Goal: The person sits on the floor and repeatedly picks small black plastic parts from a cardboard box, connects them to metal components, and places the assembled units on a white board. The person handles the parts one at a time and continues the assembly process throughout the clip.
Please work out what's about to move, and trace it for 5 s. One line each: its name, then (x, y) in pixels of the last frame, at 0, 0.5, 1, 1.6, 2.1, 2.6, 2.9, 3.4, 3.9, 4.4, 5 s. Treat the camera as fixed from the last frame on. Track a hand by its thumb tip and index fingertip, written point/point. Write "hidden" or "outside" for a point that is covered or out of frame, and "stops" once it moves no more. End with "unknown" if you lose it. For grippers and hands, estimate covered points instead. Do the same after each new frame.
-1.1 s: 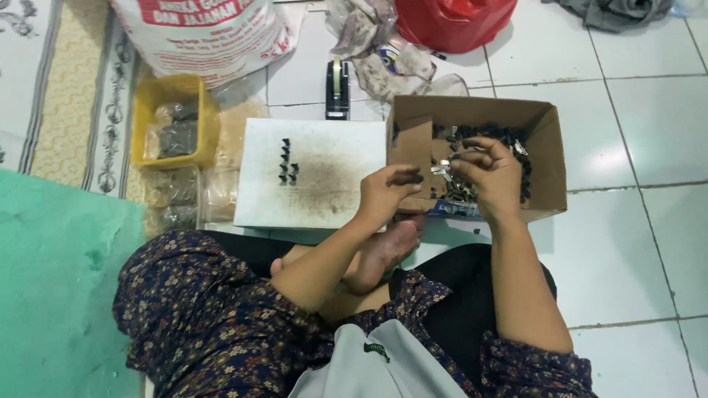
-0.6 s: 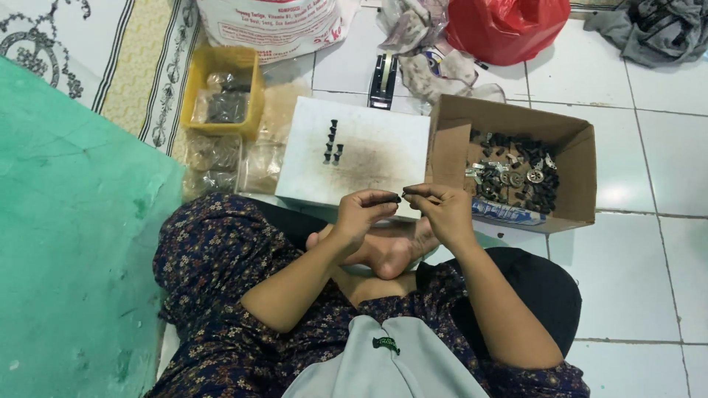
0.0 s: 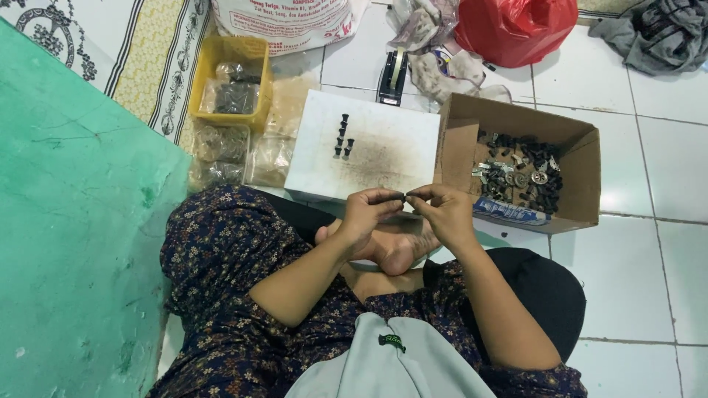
small black plastic part: (404, 198) (406, 205) (405, 210) (380, 169) (350, 137) stops
left hand: (403, 202)/(401, 194) (404, 207)/(401, 199) (402, 206)/(399, 199) (375, 171)/(373, 164) (333, 140)/(331, 127) (336, 138)/(338, 126) (382, 146)/(387, 134) (493, 181)/(500, 178) (491, 180)/(505, 167) (496, 162)/(505, 155) (494, 159)/(505, 139)
right hand: (411, 200)/(411, 193) (408, 206)/(408, 201) (404, 208)/(406, 203) (381, 166)/(386, 159) (353, 129)/(352, 123) (361, 132)/(360, 123) (444, 137)/(442, 125) (515, 186)/(527, 183) (510, 174)/(513, 172) (511, 175)/(514, 173) (518, 187)/(524, 191)

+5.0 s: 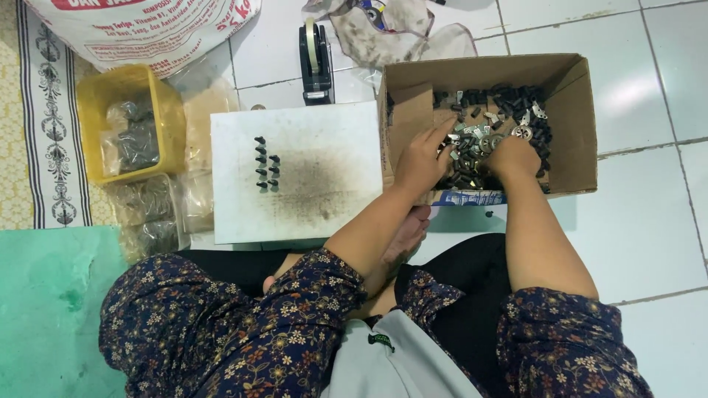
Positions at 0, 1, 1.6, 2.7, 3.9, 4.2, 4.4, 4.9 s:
small black plastic part: hidden (462, 151) (462, 149) hidden (352, 225) (343, 240) (340, 245) (339, 251)
small metal component: hidden hidden hidden hidden (374, 213) (352, 234) (349, 238) hidden
left hand: (448, 145)/(455, 118) (459, 154)/(467, 145) (458, 149)/(466, 142) (444, 136)/(444, 130) (361, 229)/(350, 217) (352, 250)/(340, 236) (348, 253)/(337, 241) (342, 258)/(335, 250)
right hand: (493, 158)/(502, 159) (468, 154)/(468, 150) (467, 149)/(469, 147) (448, 165)/(443, 154) (377, 219)/(378, 207) (353, 236)/(357, 225) (351, 241)/(356, 229) (349, 250)/(350, 249)

